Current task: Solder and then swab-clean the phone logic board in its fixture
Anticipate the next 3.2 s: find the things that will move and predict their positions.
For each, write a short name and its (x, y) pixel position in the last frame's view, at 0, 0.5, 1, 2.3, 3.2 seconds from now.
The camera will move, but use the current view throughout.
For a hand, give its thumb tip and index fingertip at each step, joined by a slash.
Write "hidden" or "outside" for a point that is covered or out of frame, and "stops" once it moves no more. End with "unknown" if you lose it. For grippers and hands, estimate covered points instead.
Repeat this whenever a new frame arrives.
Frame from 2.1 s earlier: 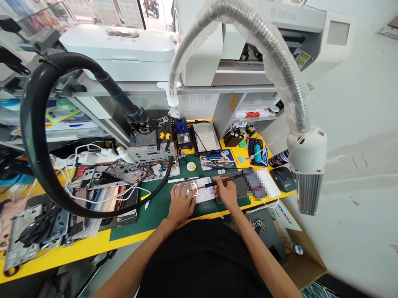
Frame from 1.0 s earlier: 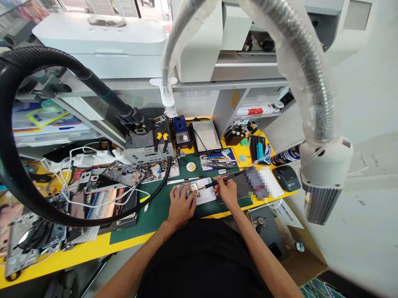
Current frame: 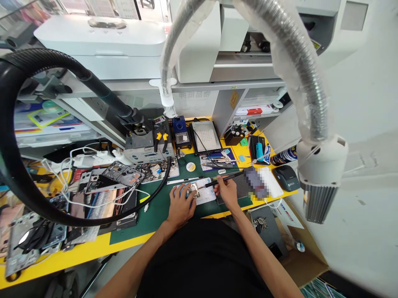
black soldering iron: (221, 180) (224, 177) (209, 143) hidden (189, 136)
right hand: (217, 175)/(218, 181) (219, 173)/(219, 177) (197, 137)/(196, 134) unknown

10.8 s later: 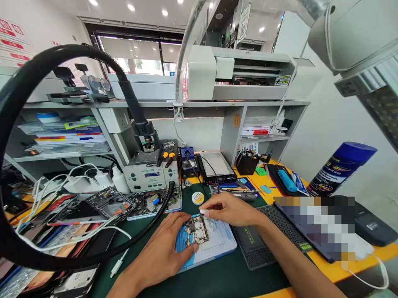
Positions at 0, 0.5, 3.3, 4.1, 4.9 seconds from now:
white toothbrush with dark grip: (215, 213) (212, 216) hidden (209, 220) (211, 218)

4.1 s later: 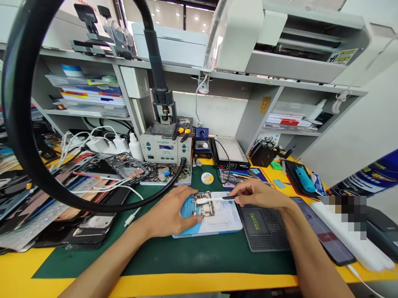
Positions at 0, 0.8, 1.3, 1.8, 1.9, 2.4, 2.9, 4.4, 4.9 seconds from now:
white toothbrush with dark grip: (220, 199) (222, 197) (222, 199) (221, 200) (221, 200) (220, 195) (219, 194) (223, 191) (224, 190)

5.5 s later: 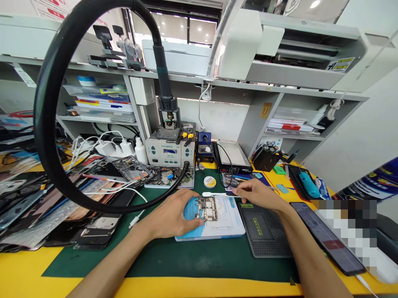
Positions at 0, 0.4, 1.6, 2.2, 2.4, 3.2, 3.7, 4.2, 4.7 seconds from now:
white toothbrush with dark grip: (225, 195) (225, 194) (234, 195) (234, 196) (235, 196) (236, 198) (236, 203) (236, 203) (238, 183)
right hand: (233, 189)/(244, 202) (232, 189)/(245, 201) (240, 190)/(253, 200) (240, 192)/(254, 200) (240, 192)/(255, 200) (241, 193)/(256, 202) (241, 197)/(256, 204) (243, 199)/(254, 205) (253, 188)/(248, 184)

